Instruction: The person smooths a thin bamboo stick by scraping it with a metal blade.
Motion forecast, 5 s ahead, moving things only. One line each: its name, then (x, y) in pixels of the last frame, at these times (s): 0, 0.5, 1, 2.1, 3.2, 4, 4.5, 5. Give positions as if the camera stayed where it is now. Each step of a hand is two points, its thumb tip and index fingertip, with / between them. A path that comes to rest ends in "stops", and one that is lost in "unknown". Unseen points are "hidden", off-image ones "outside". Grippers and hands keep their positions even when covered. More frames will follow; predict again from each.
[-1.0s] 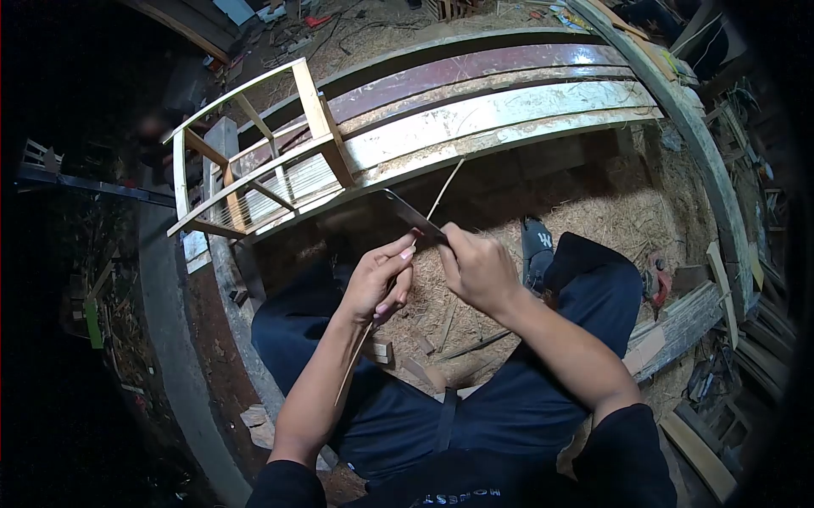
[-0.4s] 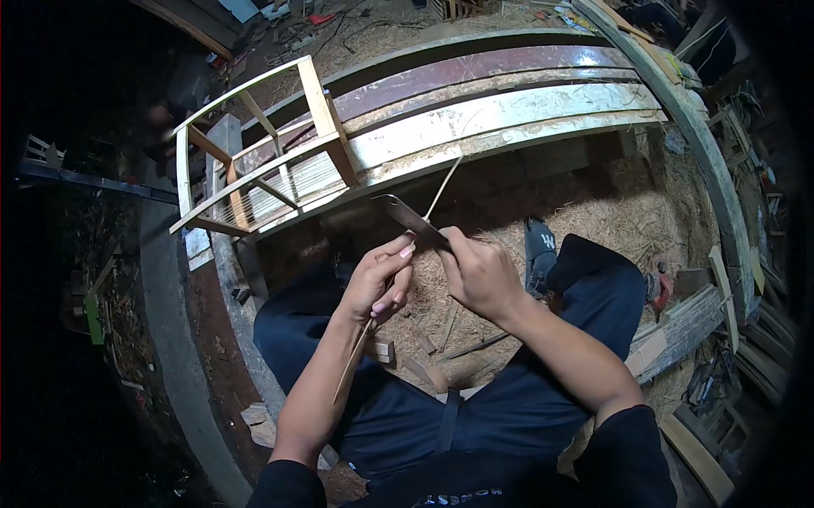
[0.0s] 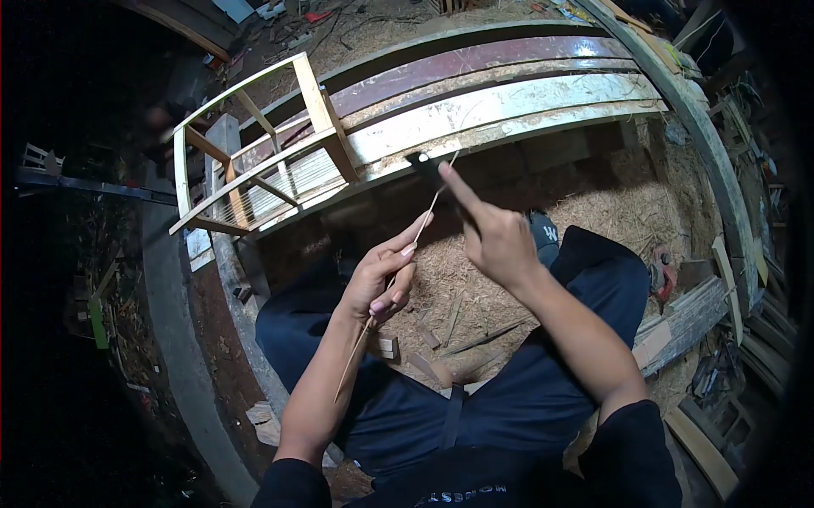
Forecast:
thin bamboo stick: (396, 273) (392, 270) (386, 273) (382, 271) (392, 275) (410, 269) (405, 259) (407, 258)
dark metal cleaver blade: (441, 187) (416, 222) (426, 204) (435, 198) (447, 186) (496, 158) (422, 217) (441, 185)
left hand: (410, 248)/(425, 217) (404, 242)/(425, 216) (398, 236)/(423, 212) (394, 237)/(418, 211) (416, 245)/(423, 218) (425, 252)/(441, 225) (418, 243)/(429, 221) (417, 240)/(430, 218)
right hand: (469, 231)/(441, 177) (457, 251)/(423, 204) (467, 247)/(432, 194) (468, 249)/(435, 195) (477, 225)/(453, 170) (489, 182)/(491, 153) (457, 236)/(435, 187) (460, 224)/(449, 170)

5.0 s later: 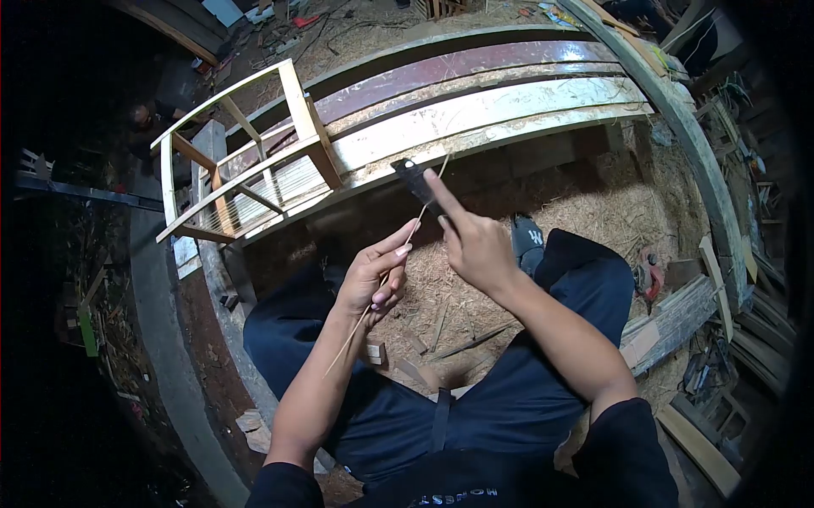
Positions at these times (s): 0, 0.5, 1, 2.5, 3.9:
dark metal cleaver blade: (424, 192) (416, 207) (395, 235) (412, 213) (427, 186)
right hand: (443, 230)/(431, 177) (440, 240)/(426, 187) (439, 255)/(408, 204) (445, 244)/(418, 195) (457, 236)/(434, 179)

